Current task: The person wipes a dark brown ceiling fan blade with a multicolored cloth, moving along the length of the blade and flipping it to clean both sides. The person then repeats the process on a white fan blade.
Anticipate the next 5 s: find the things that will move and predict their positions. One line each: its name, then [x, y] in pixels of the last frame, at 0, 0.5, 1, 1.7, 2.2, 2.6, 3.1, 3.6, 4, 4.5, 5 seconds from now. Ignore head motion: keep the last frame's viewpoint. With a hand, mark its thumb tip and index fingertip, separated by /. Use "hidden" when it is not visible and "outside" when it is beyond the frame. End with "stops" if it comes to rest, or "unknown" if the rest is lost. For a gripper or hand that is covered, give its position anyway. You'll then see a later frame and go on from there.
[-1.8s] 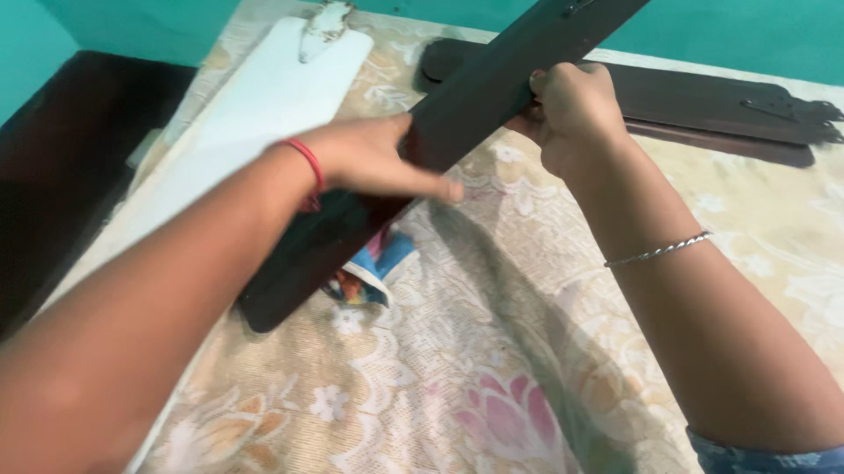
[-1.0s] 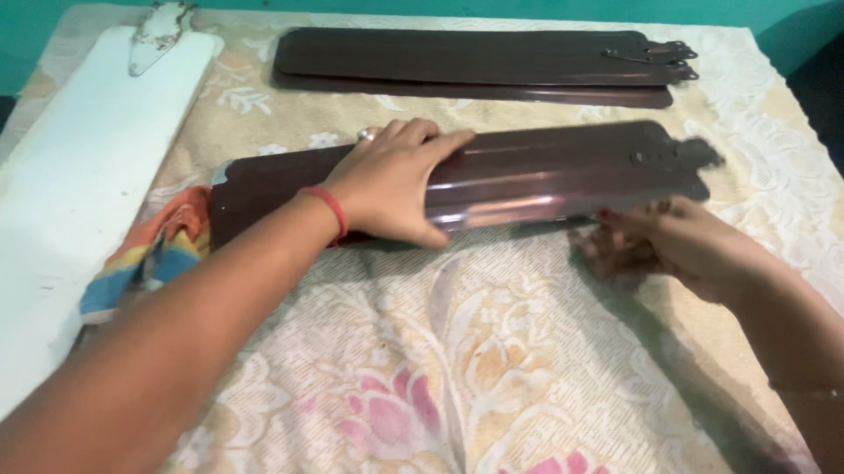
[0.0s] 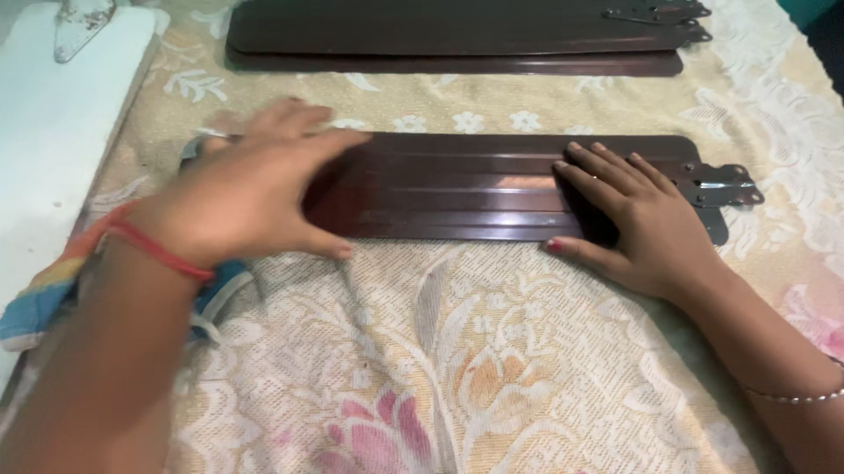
dark brown fan blade: [455, 188] [458, 186] [457, 185] [456, 185] [461, 180] [459, 168] [429, 184] [417, 204] [418, 222] [422, 200] [408, 202]
multicolored striped cloth: [92, 270] [157, 289] [244, 203] [395, 141] [333, 127] [334, 120] [354, 126] [418, 176] [655, 155] [734, 139] [660, 162]
left hand: [342, 264]/[353, 138] [214, 269]/[219, 206] [241, 136]/[266, 105] [407, 185]/[386, 146] [344, 164]/[309, 110] [341, 143]/[307, 112] [361, 121]/[322, 65] [433, 206]/[435, 144] [668, 171]/[617, 98] [568, 230]/[540, 151] [570, 236]/[541, 156]

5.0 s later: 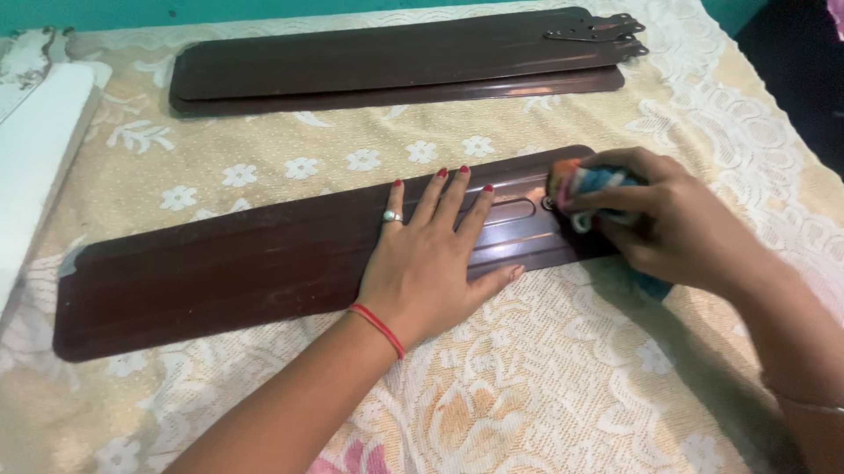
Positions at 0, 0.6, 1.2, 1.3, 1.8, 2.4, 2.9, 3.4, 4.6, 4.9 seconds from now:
multicolored striped cloth: [596, 191] [588, 179] [585, 183] [583, 191] [614, 171] [639, 166] [664, 156] [654, 203] [633, 211] [639, 187]
right hand: [606, 233]/[578, 209] [593, 224]/[562, 199] [592, 216]/[567, 193] [591, 224]/[568, 208] [617, 218]/[590, 162] [633, 202]/[633, 179] [654, 179]/[670, 123] [667, 215]/[627, 184] [663, 250]/[631, 201] [660, 231]/[643, 167]

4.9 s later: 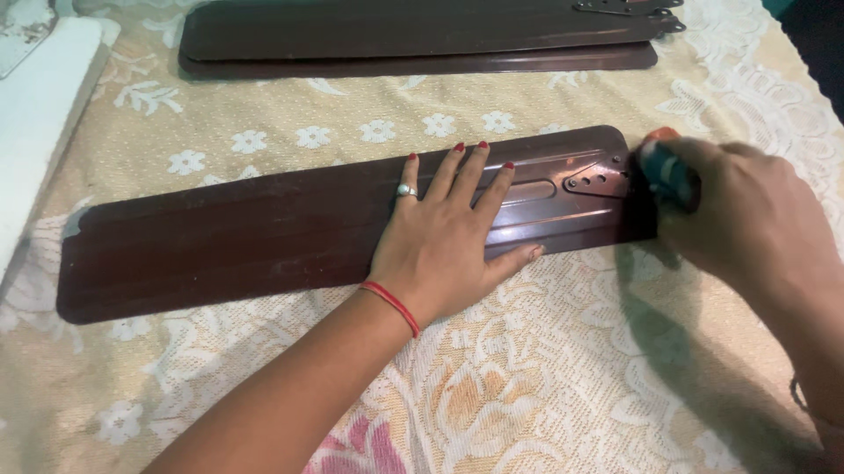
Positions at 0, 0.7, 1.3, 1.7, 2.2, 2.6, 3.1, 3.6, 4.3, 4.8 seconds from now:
dark brown fan blade: [369, 221] [370, 222] [371, 225] [385, 224] [342, 225] [367, 218] [360, 220] [368, 217] stops
multicolored striped cloth: [667, 171] [618, 230] [581, 224] [582, 168] [567, 175] [537, 174] [545, 128] [414, 149] [435, 169] [515, 143]
left hand: [536, 250]/[502, 165] [538, 253]/[502, 166] [510, 287]/[505, 164] [562, 225]/[535, 141] [546, 200]/[593, 138] [557, 220]/[581, 172] [607, 175]/[630, 139] [502, 180]/[510, 163] [449, 215]/[490, 170] [553, 177]/[572, 148]
right hand: [686, 218]/[673, 151] [643, 282]/[624, 228] [604, 264]/[558, 209] [563, 237]/[611, 119] [578, 212]/[616, 126] [586, 228]/[629, 133] [575, 236]/[638, 129] [576, 235]/[628, 134] [573, 247]/[627, 136] [573, 247]/[624, 136]

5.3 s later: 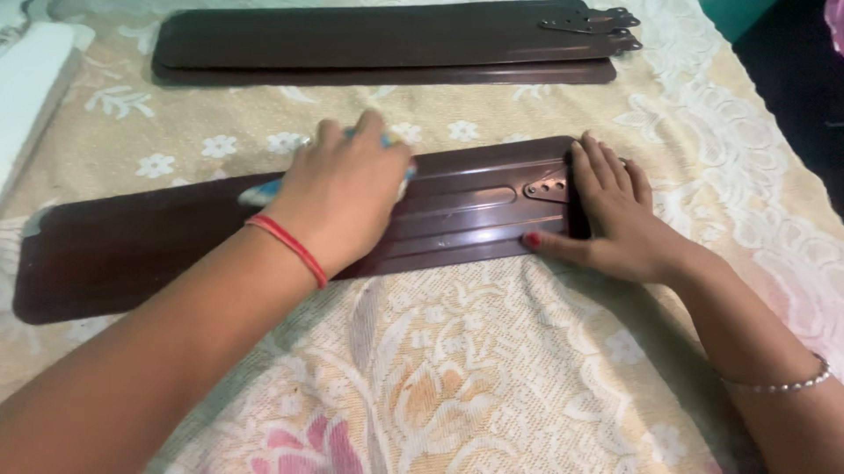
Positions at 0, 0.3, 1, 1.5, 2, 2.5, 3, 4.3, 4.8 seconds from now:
dark brown fan blade: [330, 224] [334, 224] [340, 223] [334, 226] [343, 225] [340, 227] [346, 227] [373, 212] [370, 220]
multicolored striped cloth: [353, 161] [529, 193] [381, 249] [384, 231] [358, 194] [289, 202] [297, 220] [140, 195] [228, 197]
left hand: [383, 192]/[396, 167] [561, 221]/[591, 195] [371, 298]/[424, 277] [413, 267]/[446, 243] [370, 246]/[395, 185] [331, 236]/[339, 183] [333, 271]/[344, 206] [226, 221]/[214, 165] [274, 239]/[276, 181]
right hand: [543, 236]/[583, 143] [601, 205]/[585, 147] [572, 196]/[578, 140] [503, 235]/[503, 170] [471, 256]/[494, 159] [433, 272]/[467, 168] [436, 272]/[465, 167] [485, 239]/[494, 153] [340, 279]/[363, 180]

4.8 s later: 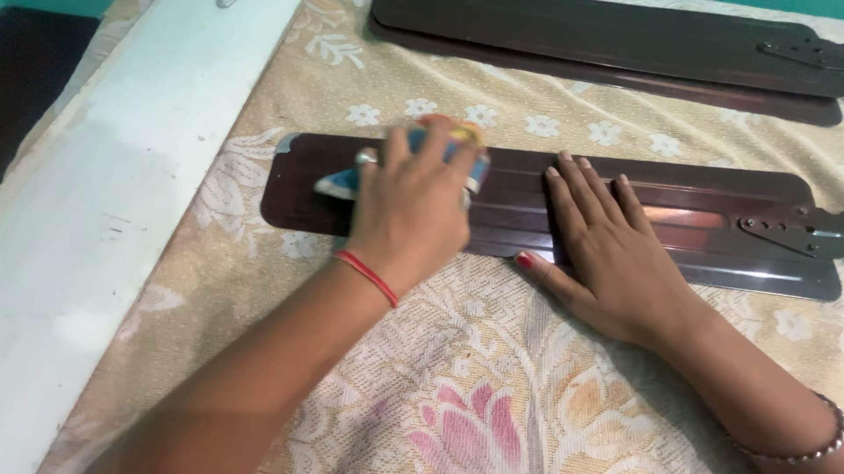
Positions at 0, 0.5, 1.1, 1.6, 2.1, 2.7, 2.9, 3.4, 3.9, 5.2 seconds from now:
dark brown fan blade: [541, 207] [533, 204] [533, 208] [537, 207] [536, 204] [536, 205] [540, 206] [535, 205] [526, 205] [522, 206]
multicolored striped cloth: [422, 155] [332, 135] [416, 183] [454, 225] [393, 224] [380, 182] [350, 202] [303, 130] [276, 146] [273, 153]
left hand: [453, 204]/[468, 149] [364, 165]/[372, 123] [459, 213]/[455, 171] [448, 272]/[504, 234] [372, 265]/[421, 247] [381, 227]/[400, 183] [353, 248]/[376, 215] [318, 183]/[321, 106] [303, 193]/[313, 137] [282, 194]/[272, 173]

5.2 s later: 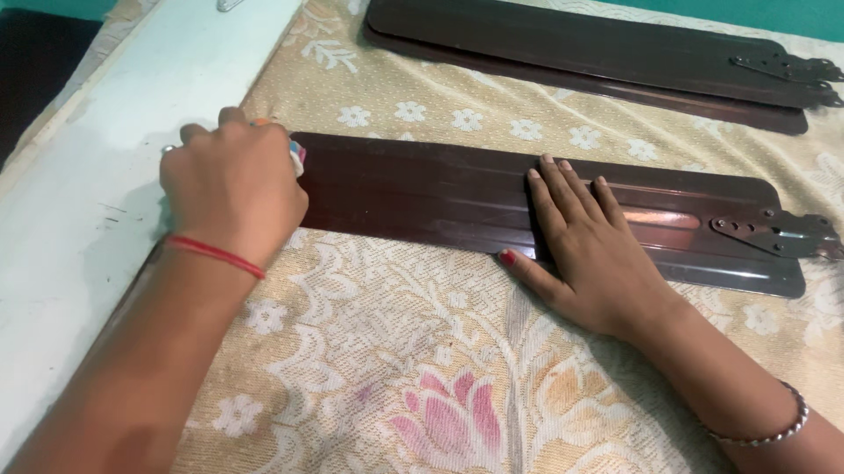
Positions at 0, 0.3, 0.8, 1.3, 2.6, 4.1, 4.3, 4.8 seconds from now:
dark brown fan blade: [508, 204] [509, 207] [521, 206] [518, 189] [499, 218] [503, 194] [490, 201] [498, 203]
multicolored striped cloth: [270, 145] [310, 155] [199, 190] [199, 190] [228, 99] [576, 180] [731, 208] [702, 237]
left hand: [277, 186]/[268, 166] [325, 165]/[303, 137] [409, 213]/[374, 144] [440, 216]/[437, 177] [207, 76]/[205, 53] [565, 202]/[581, 150] [673, 219]/[722, 170] [686, 253]/[750, 231]
right hand: [506, 256]/[536, 169] [527, 273]/[545, 166] [576, 276]/[591, 165] [613, 243]/[611, 207] [569, 255]/[579, 160] [786, 244]/[812, 194] [795, 244]/[790, 209] [794, 264]/[796, 209]

